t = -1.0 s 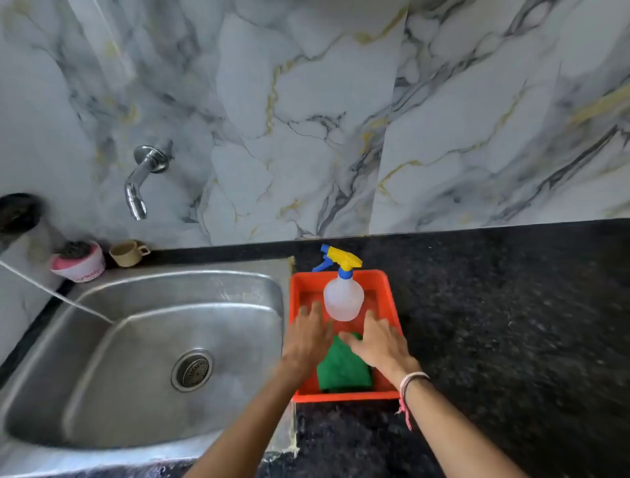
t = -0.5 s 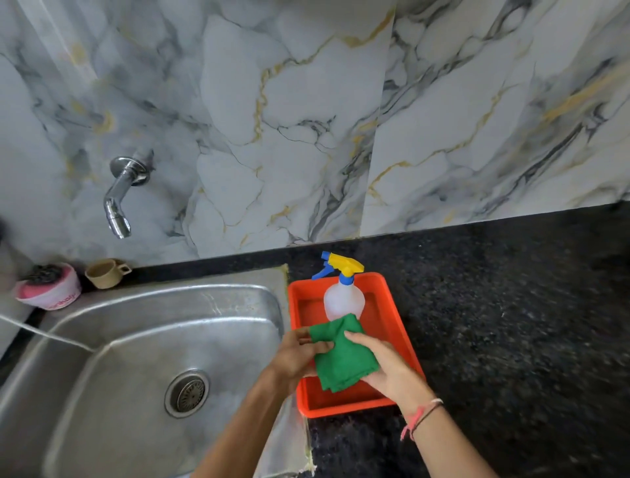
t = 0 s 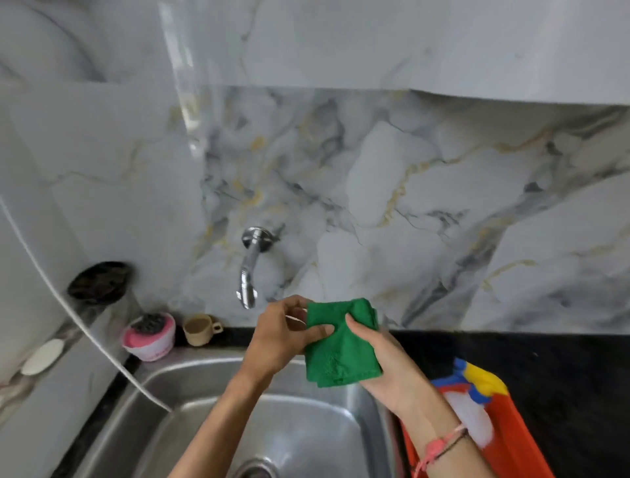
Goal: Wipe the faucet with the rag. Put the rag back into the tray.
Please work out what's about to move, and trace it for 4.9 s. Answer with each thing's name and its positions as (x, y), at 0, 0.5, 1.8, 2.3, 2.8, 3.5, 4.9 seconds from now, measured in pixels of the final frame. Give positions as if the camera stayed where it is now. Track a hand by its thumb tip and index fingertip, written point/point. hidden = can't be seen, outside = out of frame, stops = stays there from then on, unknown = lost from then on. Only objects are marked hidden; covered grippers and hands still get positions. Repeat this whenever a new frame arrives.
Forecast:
green rag: (342, 342) (225, 250) (240, 235) (232, 261) (279, 315) (277, 310) outside
left hand: (330, 325)/(320, 313) (219, 191)/(214, 160) (220, 193)/(215, 161) (220, 194)/(215, 161) (219, 193)/(214, 161) (220, 194)/(213, 162) outside
right hand: (343, 319)/(331, 317) (247, 241)/(225, 239) (236, 247)/(234, 236) (222, 274)/(240, 244) (284, 288)/(261, 294) (271, 277)/(270, 291) (460, 468)/(458, 477)

